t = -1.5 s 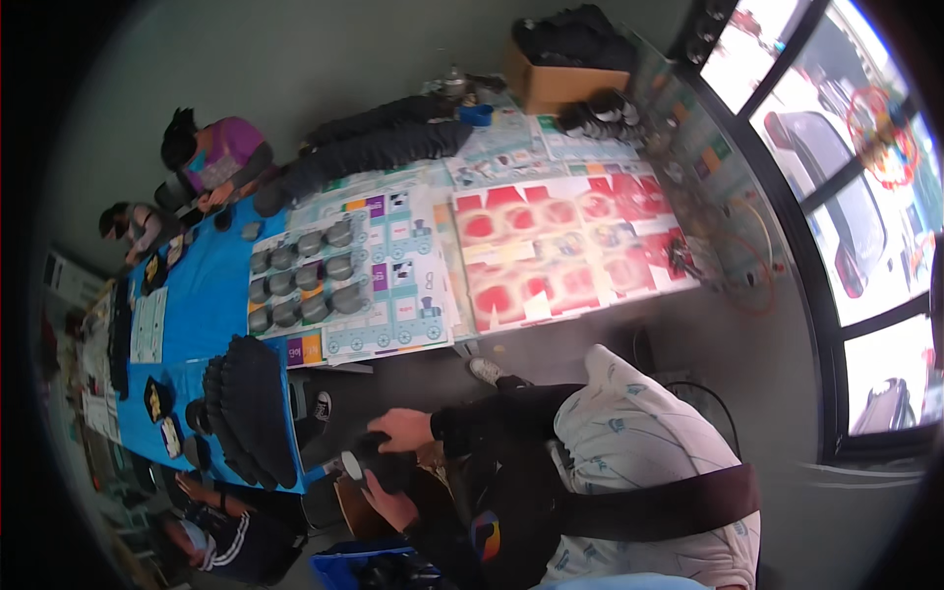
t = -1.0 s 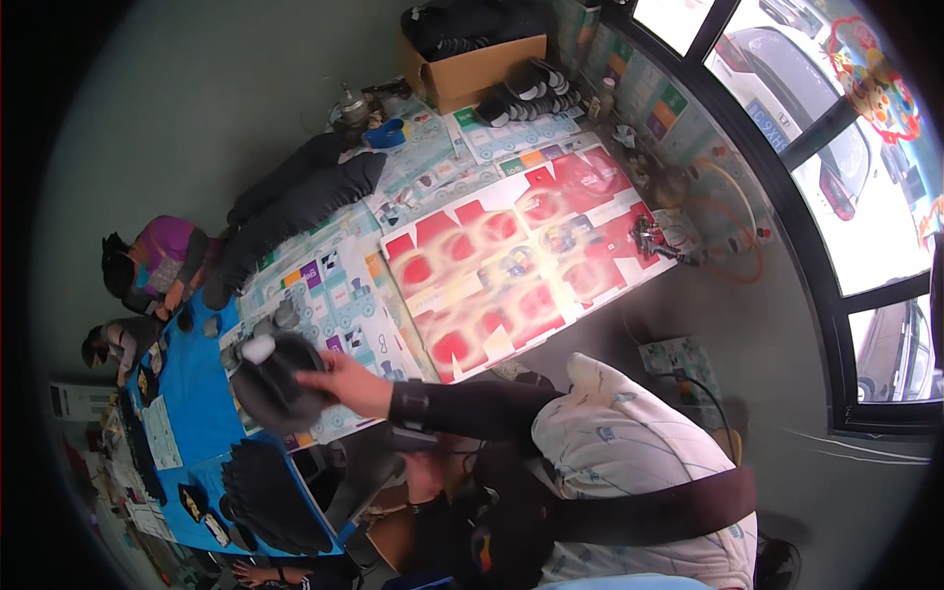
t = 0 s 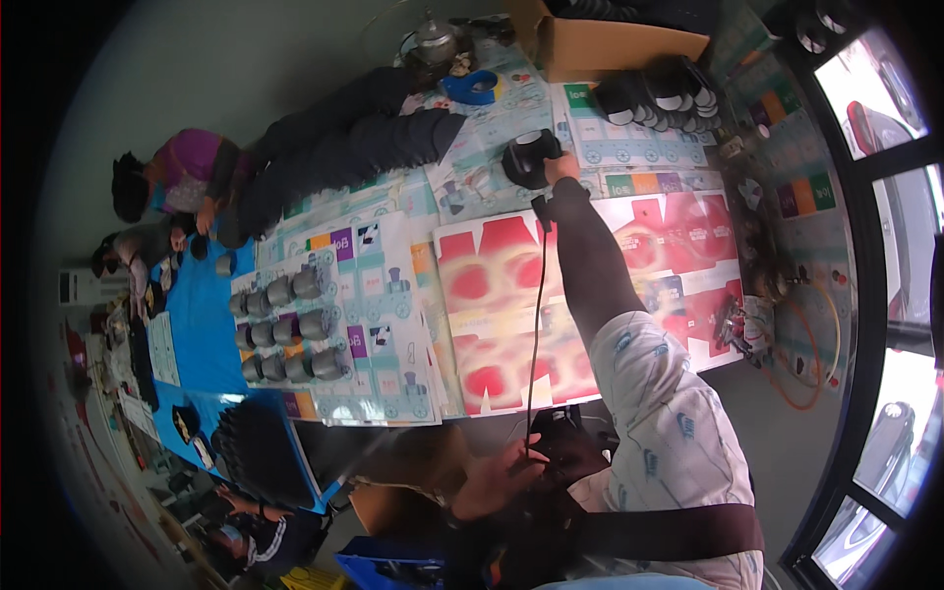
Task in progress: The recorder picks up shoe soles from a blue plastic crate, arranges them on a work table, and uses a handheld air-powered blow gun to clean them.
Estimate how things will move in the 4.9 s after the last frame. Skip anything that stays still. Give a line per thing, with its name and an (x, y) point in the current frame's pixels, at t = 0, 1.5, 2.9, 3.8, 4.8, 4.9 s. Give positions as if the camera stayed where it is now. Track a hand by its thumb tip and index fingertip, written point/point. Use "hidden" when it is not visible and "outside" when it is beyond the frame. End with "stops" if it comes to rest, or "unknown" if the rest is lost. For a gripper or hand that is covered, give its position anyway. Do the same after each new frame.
stack of black shoe pieces: (531, 159) (558, 153) stops
blue plastic crate: (395, 565) (432, 543) (394, 529) stops
empty cardboard box: (395, 501) (411, 481) (396, 446) stops
black toe cap: hidden hidden (441, 511) (423, 546) (489, 264) (484, 273)
black toe cap: hidden hidden hidden (427, 514) (550, 256) (541, 265)
left hand: (539, 471)/(536, 442) (490, 579)/(485, 580) (445, 509)/(458, 509) (409, 533)/(421, 518) (479, 263)/(471, 269) (478, 267)/(469, 273)
right hand: (542, 157)/(557, 155) (432, 453)/(434, 445) (446, 517)/(444, 511) (425, 524)/(431, 505) (558, 257)/(567, 259) (553, 261)/(562, 262)

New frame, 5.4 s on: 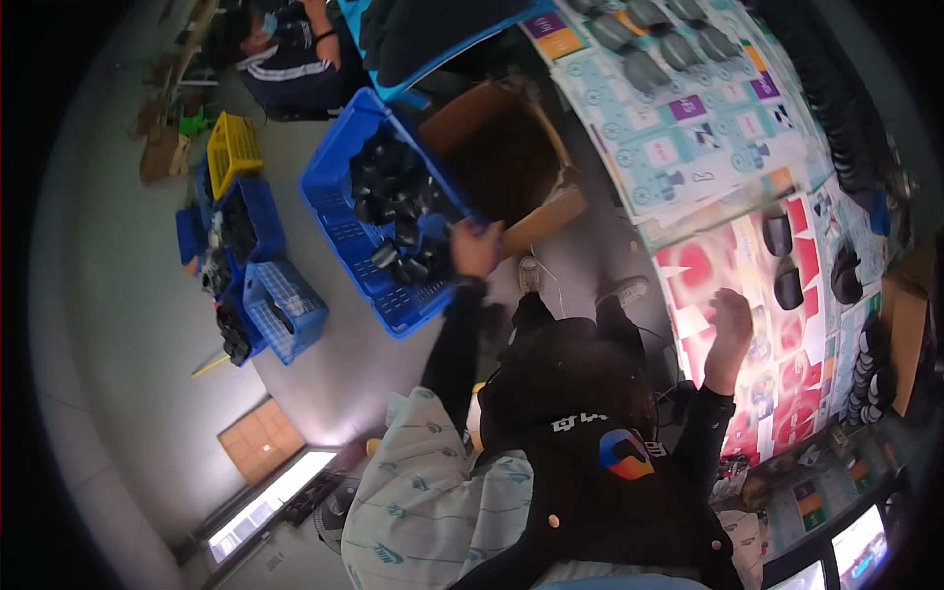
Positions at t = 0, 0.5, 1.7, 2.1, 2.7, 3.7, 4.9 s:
black toe cap: hidden hidden hidden hidden hidden (394, 248) (727, 236)
left hand: (500, 225)/(475, 219) (452, 261)/(437, 258) (788, 310)/(781, 303) (781, 316)/(786, 295) (410, 280)/(394, 295) (403, 256)/(411, 270) (715, 226)/(707, 220)
right hand: (722, 302)/(721, 293) (494, 277)/(498, 272) (786, 382)/(783, 383) (779, 373)/(777, 375) (702, 351)/(704, 343) (592, 352)/(602, 349) (739, 295)/(736, 301)

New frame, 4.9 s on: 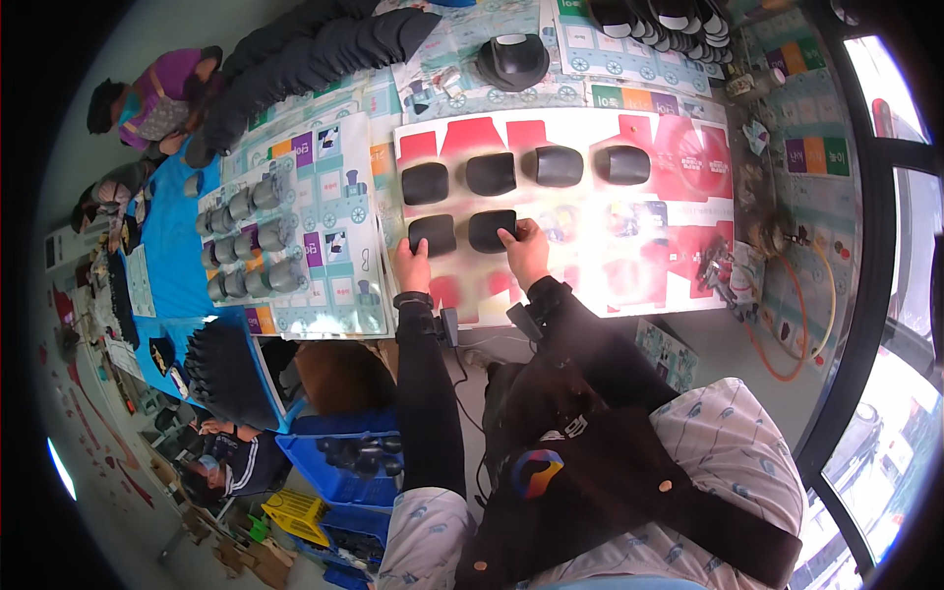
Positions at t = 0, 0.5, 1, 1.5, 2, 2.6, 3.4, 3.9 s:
black toe cap: hidden hidden hidden hidden hidden (437, 468) (542, 221) (535, 227)
black toe cap: hidden hidden hidden hidden hidden (450, 486) (465, 390) (596, 313)
black toe cap: hidden hidden hidden hidden hidden hidden (492, 428) (587, 306)
left hand: (424, 239)/(419, 244) (382, 385)/(372, 386) (405, 427)/(413, 431) (401, 406)/(401, 404) (382, 437)/(386, 431) (440, 491)/(457, 472) (465, 390)/(474, 378) (571, 287)/(570, 282)
right hand: (499, 231)/(510, 230) (552, 252)/(557, 232) (476, 402)/(474, 395) (490, 429)/(494, 418) (529, 430)/(531, 421) (446, 474)/(438, 459) (550, 219)/(567, 212) (630, 288)/(579, 314)

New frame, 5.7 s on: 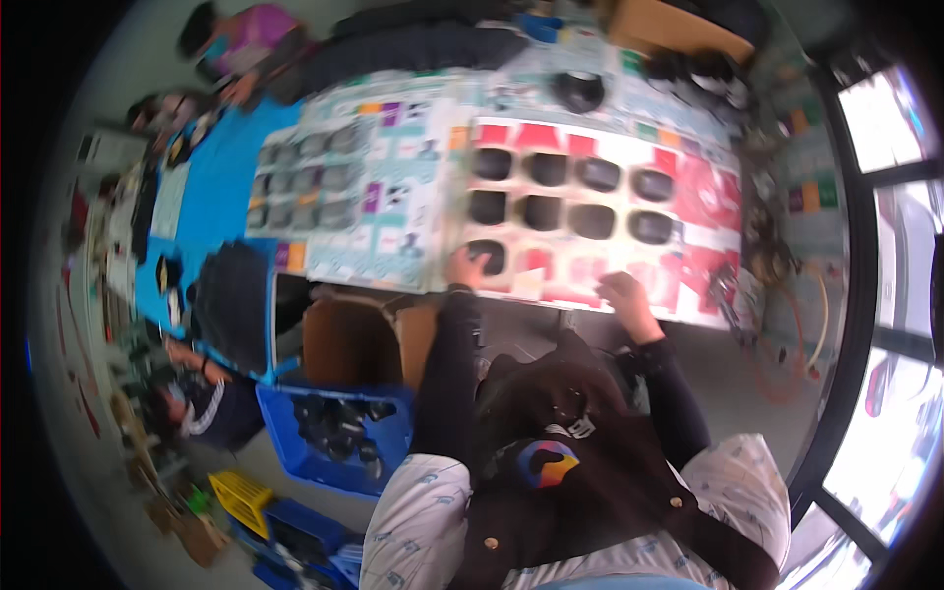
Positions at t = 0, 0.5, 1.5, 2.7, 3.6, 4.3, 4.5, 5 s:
black toe cap: (485, 258) (501, 246) stops
black toe cap: hidden hidden hidden (432, 412) (552, 250) stops
black toe cap: hidden hidden hidden hidden (474, 353) (594, 278) (600, 263) (617, 261)
black toe cap: hidden hidden hidden hidden (468, 375) (620, 276) (624, 265) (669, 278)
black toe cap: hidden hidden hidden hidden (464, 396) (527, 307) (524, 294) (569, 291)
left hand: (493, 252)/(478, 248) (371, 399)/(377, 409) (352, 368)/(358, 378) (434, 406)/(449, 417) (456, 357)/(476, 353) (568, 286)/(580, 308) (571, 273)/(571, 288) (601, 269)/(596, 277)
right hand: (606, 288)/(607, 280) (497, 329)/(498, 322) (502, 380)/(507, 375) (455, 426)/(445, 408) (553, 255)/(566, 251) (606, 276)/(602, 270) (615, 264)/(614, 265) (659, 275)/(663, 275)

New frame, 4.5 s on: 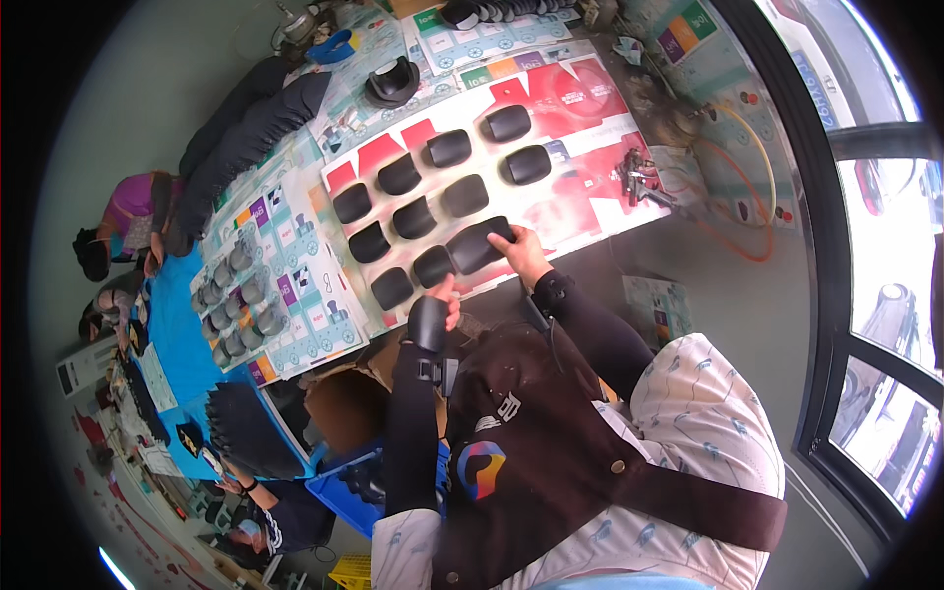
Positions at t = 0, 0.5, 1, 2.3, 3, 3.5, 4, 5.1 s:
black toe cap: (470, 249) (487, 236) (481, 245) stops
black toe cap: (493, 236) (550, 212) (534, 220) stops
black toe cap: (426, 322) (469, 286) (462, 308) (403, 451) stops
air spray gun with hoses: (640, 178) (640, 178) (640, 178) (631, 174) (537, 261) (422, 336) (411, 316) (410, 318)
left hand: (451, 277)/(464, 287) (483, 249)/(485, 257) (467, 260)/(462, 277) (458, 462)/(449, 461) (441, 438)/(438, 433) (412, 443)/(412, 437) (426, 456)/(427, 451) (430, 443)/(431, 438)
right hand: (490, 237)/(494, 235) (544, 212)/(550, 208) (541, 216)/(555, 204) (645, 197)/(640, 170) (565, 271)/(543, 250) (443, 329)/(437, 319) (423, 305)/(419, 297) (428, 307)/(424, 299)

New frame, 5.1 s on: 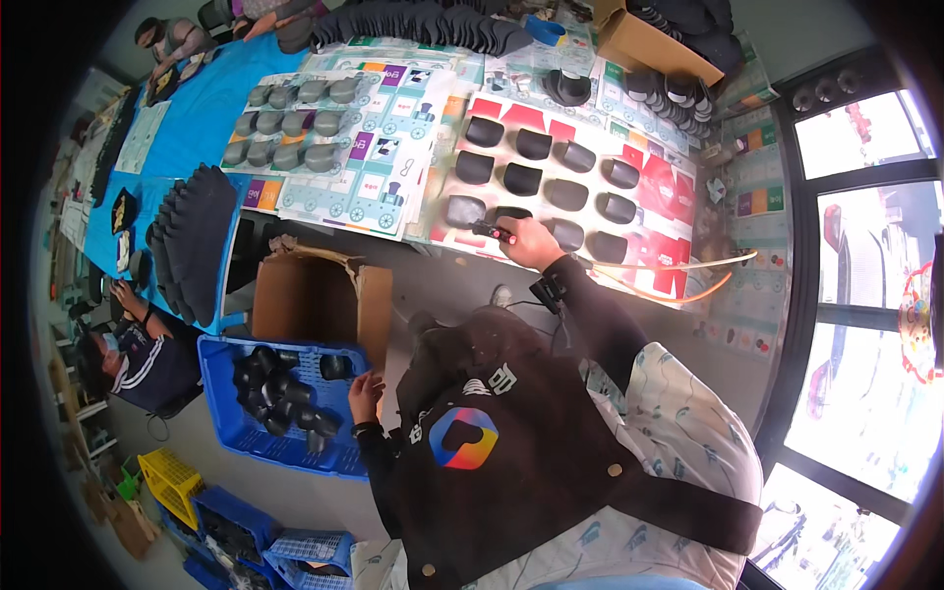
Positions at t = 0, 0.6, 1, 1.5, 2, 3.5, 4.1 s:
air spray gun with hoses: (493, 232) (492, 239) (501, 230) (490, 186) (494, 175) (504, 169) (502, 170)
left hand: (367, 374)/(370, 370) (365, 381)/(368, 377) (363, 375)/(367, 375) (361, 363)/(364, 363) (365, 347)/(368, 347) (349, 338)/(353, 336) (350, 335)/(354, 332)
right hand: (506, 237)/(506, 230) (503, 248)/(500, 238) (515, 240)/(509, 232) (501, 194)/(496, 188) (504, 186)/(498, 184) (508, 173)/(504, 169) (506, 176)/(503, 173)

